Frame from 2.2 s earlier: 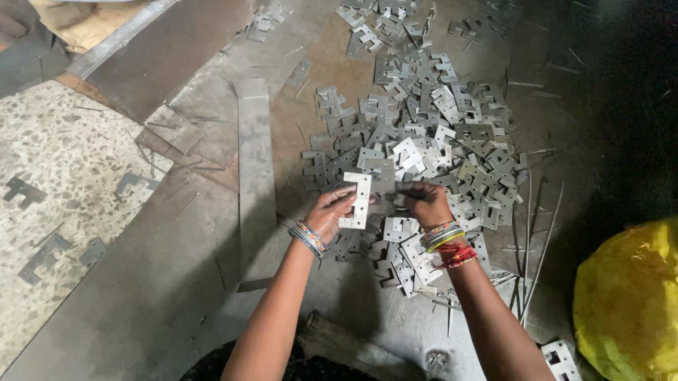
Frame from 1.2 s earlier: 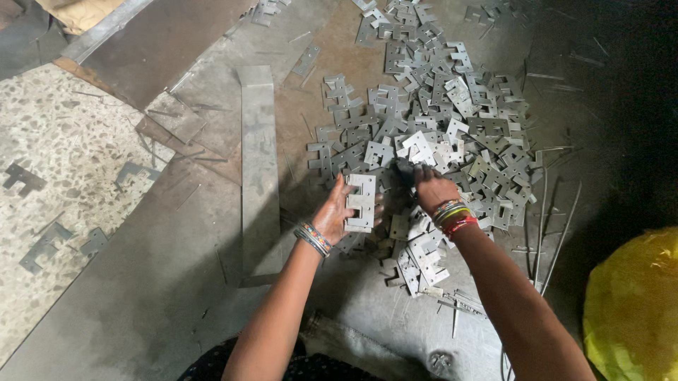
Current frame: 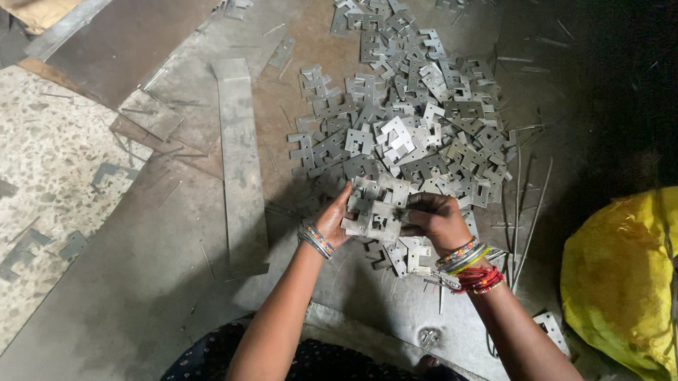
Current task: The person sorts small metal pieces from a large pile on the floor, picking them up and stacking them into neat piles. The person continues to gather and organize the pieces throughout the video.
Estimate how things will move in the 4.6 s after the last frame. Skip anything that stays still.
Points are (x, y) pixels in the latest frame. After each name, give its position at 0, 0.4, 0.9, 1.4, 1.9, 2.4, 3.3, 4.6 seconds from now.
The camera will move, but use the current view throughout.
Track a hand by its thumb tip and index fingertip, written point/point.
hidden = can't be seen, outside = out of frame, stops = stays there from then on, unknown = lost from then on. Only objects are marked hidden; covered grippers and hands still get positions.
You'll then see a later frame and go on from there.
stack of notched metal plates: (362, 207) (352, 214) (355, 222) (354, 227) (359, 222) (354, 227) (347, 229) (356, 231)
E-shaped metal plate: hidden hidden hidden hidden (400, 201) (521, 139) stops
left hand: (348, 183)/(367, 183) (327, 180)/(358, 189) (339, 183)/(372, 197) (331, 187)/(347, 197) (334, 185)/(368, 196) (333, 194)/(354, 201) (332, 197)/(353, 195) (341, 203)/(357, 208)
right hand: (409, 214)/(403, 205) (426, 226)/(403, 209) (410, 218)/(402, 199) (414, 222)/(420, 195) (409, 219)/(419, 203) (414, 211)/(415, 197) (403, 237)/(408, 215) (396, 233)/(407, 224)

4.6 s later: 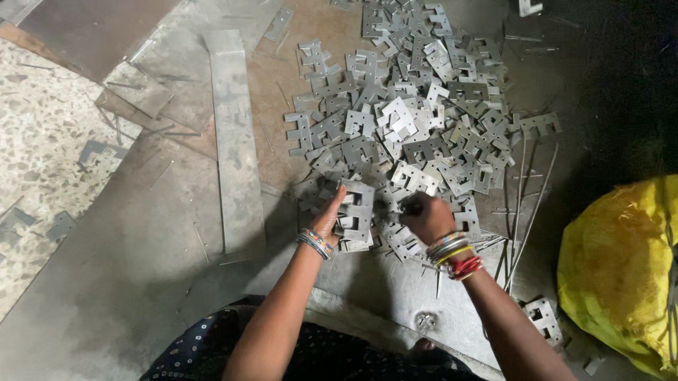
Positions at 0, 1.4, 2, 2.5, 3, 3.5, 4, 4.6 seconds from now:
stack of notched metal plates: (356, 216) (347, 212) (315, 209) (318, 211) (326, 212) (331, 212) (335, 216) (361, 216)
left hand: (342, 187)/(357, 192) (353, 196)/(356, 193) (308, 189)/(318, 190) (307, 184)/(320, 186) (319, 184)/(331, 192) (306, 177)/(340, 186) (317, 189)/(345, 199) (363, 205)/(374, 203)
right hand: (397, 220)/(408, 210) (419, 189)/(418, 173) (398, 178)/(389, 169) (349, 121)/(342, 104) (383, 219)/(381, 204) (394, 206)/(395, 193) (417, 192)/(417, 179) (434, 179)/(424, 162)

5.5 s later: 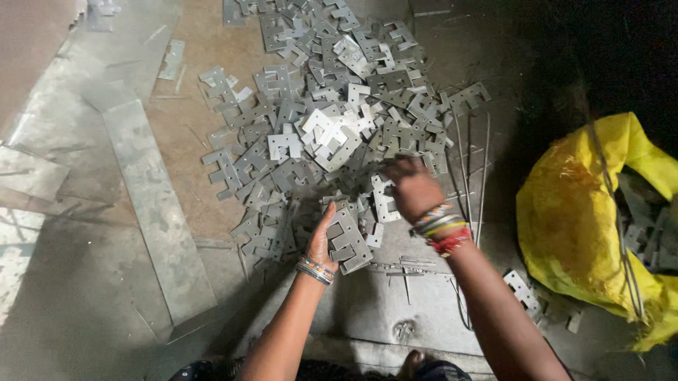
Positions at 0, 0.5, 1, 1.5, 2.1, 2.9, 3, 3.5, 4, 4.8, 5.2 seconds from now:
stack of notched metal plates: (347, 235) (333, 231) (335, 231) (337, 232) (327, 233) (340, 232) (340, 232) (329, 246) (307, 243) (336, 242) (332, 241)
left hand: (332, 204)/(345, 211) (299, 203)/(322, 204) (328, 207)/(341, 208) (325, 209)/(343, 208) (313, 209)/(330, 208) (334, 215)/(343, 212) (338, 220)/(346, 215) (295, 219)/(323, 218) (277, 218)/(303, 215) (325, 223)/(337, 220) (318, 215)/(333, 215)
right hand: (392, 188)/(382, 169) (380, 208)/(379, 194) (392, 214)/(388, 207) (399, 209)/(393, 198) (384, 181)/(366, 178) (404, 207)/(398, 198) (401, 210)/(396, 198) (381, 179)/(375, 171) (387, 142)/(387, 119) (409, 167)/(397, 152) (408, 195)/(390, 182)

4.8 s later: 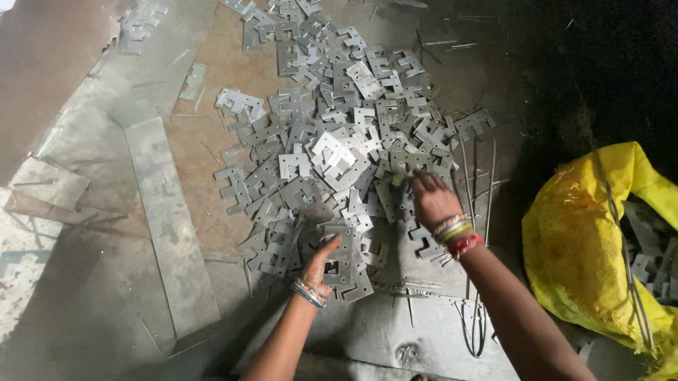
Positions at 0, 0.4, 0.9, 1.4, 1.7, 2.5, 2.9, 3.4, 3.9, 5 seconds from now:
stack of notched metal plates: (345, 261) (342, 261) (346, 261) (340, 258) (339, 262) (340, 259) (340, 257) (334, 261) (337, 262) (368, 264)
left hand: (336, 242)/(347, 239) (330, 234)/(344, 235) (330, 231)/(345, 234) (332, 238)/(346, 240) (327, 235)/(348, 238) (320, 234)/(338, 232) (331, 243)/(340, 237) (313, 232)/(331, 232) (323, 241)/(332, 239) (354, 237)/(369, 239)
right hand: (422, 190)/(410, 175) (419, 218)/(402, 203) (400, 240)/(399, 227) (399, 237)/(407, 211) (407, 213)/(417, 207) (410, 234)/(395, 223) (415, 241)/(415, 224) (372, 221)/(370, 197) (398, 221)/(405, 189) (438, 227)/(438, 208)

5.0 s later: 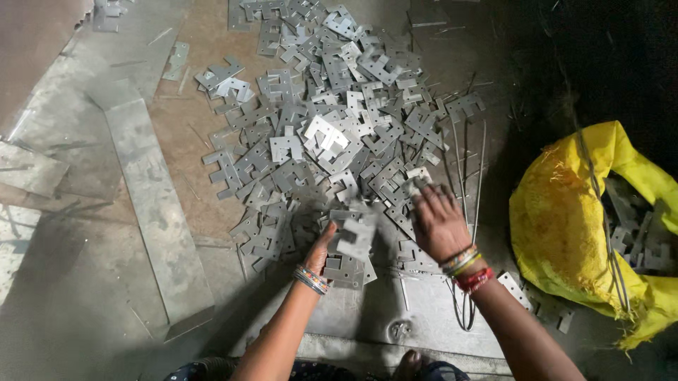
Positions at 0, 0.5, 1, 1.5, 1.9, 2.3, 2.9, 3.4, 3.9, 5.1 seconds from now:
stack of notched metal plates: (349, 252) (346, 247) (340, 248) (337, 251) (336, 253) (333, 254) (329, 250) (326, 254) (338, 254) (324, 248)
left hand: (333, 225)/(348, 227) (332, 228)/(347, 230) (321, 226)/(343, 228) (317, 230)/(329, 222) (317, 232)/(328, 227) (318, 235)/(330, 231) (306, 231)/(311, 225) (308, 234)/(319, 227) (320, 232)/(341, 231) (306, 228)/(329, 229)
right hand: (416, 212)/(415, 193) (412, 206)/(407, 195) (386, 215)/(381, 190) (414, 206)/(405, 191) (397, 216)/(393, 193) (404, 195)/(388, 170) (397, 196)/(392, 178) (435, 237)/(422, 212) (408, 228)/(414, 214) (397, 223)/(397, 212)

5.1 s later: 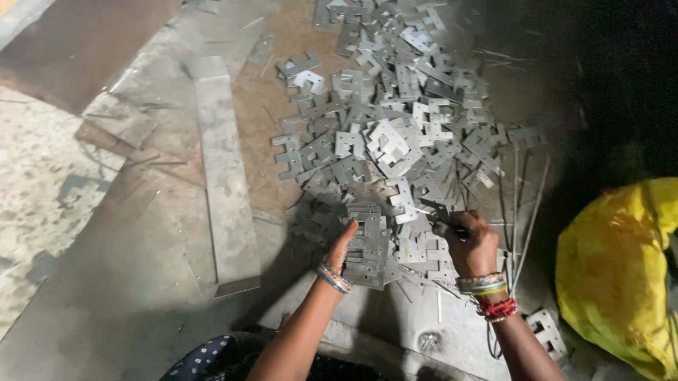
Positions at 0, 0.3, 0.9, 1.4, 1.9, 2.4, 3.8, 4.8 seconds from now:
stack of notched metal plates: (368, 246) (325, 244) (231, 252) (236, 258) (206, 245) (220, 250) (216, 254) (204, 150)
left hand: (354, 224)/(374, 230) (299, 223)/(327, 221) (226, 235)/(233, 226) (194, 255)/(226, 241) (215, 235)/(218, 225) (203, 227)/(205, 222) (145, 237)/(186, 210) (274, 362)/(279, 350)
right hand: (447, 232)/(449, 222) (342, 246)/(328, 244) (261, 246)/(256, 238) (248, 228)/(228, 217) (237, 240)/(226, 196) (250, 262)/(236, 209) (235, 274)/(228, 212) (230, 161)/(209, 123)

